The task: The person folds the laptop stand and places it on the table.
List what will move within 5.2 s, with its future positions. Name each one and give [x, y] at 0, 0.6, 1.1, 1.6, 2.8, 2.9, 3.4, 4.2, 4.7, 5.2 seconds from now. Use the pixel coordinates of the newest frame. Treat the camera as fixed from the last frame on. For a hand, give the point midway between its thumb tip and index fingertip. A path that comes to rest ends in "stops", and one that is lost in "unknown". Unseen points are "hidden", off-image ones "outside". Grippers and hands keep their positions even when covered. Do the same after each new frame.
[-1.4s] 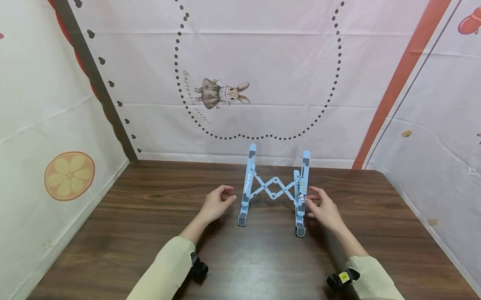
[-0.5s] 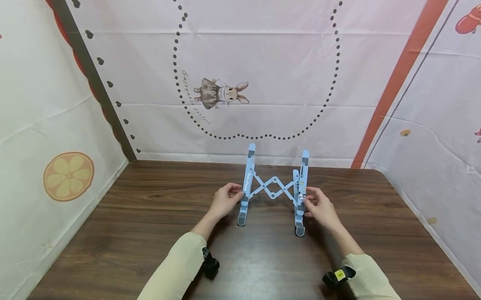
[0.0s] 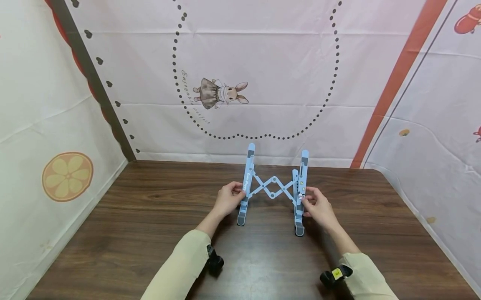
light blue folding laptop stand: [274, 188] [274, 188] [272, 189] [268, 189] [252, 190] stops
left hand: [241, 190] [242, 191] [240, 193] [236, 195] [219, 198] stops
right hand: [301, 194] [301, 195] [299, 195] [295, 194] [278, 194] stops

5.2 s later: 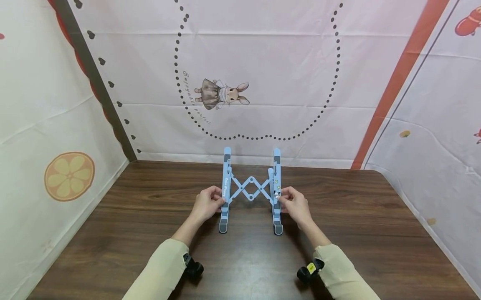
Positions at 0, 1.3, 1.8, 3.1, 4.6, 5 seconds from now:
left hand: [220, 198] [223, 198] [225, 198] [231, 198] [237, 198] [240, 199]
right hand: [276, 196] [274, 196] [273, 196] [269, 196] [262, 196] [261, 197]

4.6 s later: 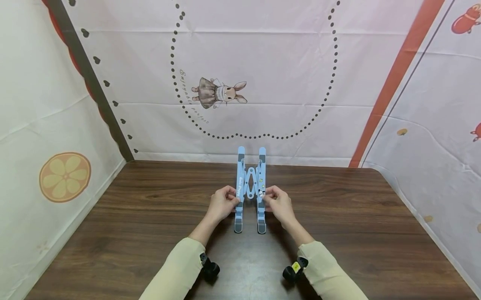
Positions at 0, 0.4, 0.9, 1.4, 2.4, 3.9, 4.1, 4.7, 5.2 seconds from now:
left hand: [235, 198] [238, 199] [239, 199] [241, 199] [241, 199] [237, 205] [239, 210] [246, 218] [248, 218]

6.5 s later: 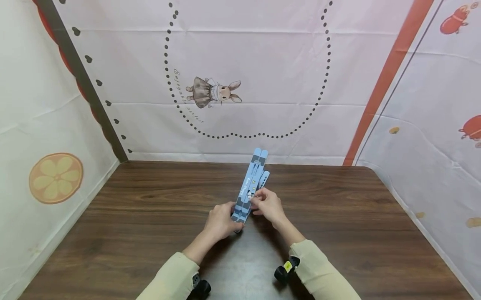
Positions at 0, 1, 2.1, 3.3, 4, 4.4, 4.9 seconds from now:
light blue folding laptop stand: [251, 187] [254, 188] [256, 189] [259, 193] [258, 194] [255, 194] [251, 193]
left hand: [238, 216] [231, 211] [229, 211] [229, 211] [222, 212] [218, 209] [213, 203]
right hand: [249, 199] [247, 200] [274, 178] [279, 168] [278, 168] [276, 169] [272, 170]

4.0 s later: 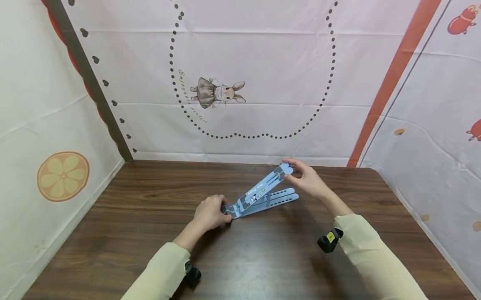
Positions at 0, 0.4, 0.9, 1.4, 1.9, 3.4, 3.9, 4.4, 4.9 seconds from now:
light blue folding laptop stand: [261, 194] [258, 194] [254, 193] [250, 191] [248, 191] stops
left hand: [225, 212] [221, 209] [216, 203] [211, 198] [209, 195] [224, 193] [228, 193] [228, 192] [228, 189]
right hand: [281, 169] [280, 169] [276, 170] [271, 172] [269, 173] [267, 174] stops

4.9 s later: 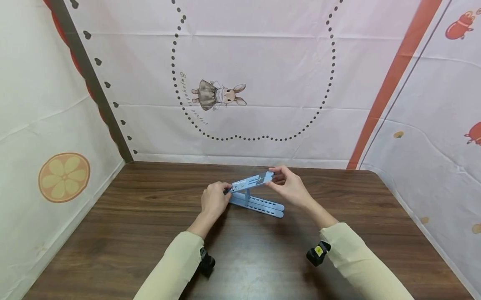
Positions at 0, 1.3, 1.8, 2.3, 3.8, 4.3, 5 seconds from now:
right hand: [266, 178] [265, 185] [267, 200] [270, 210] [269, 217] [268, 220] [266, 225]

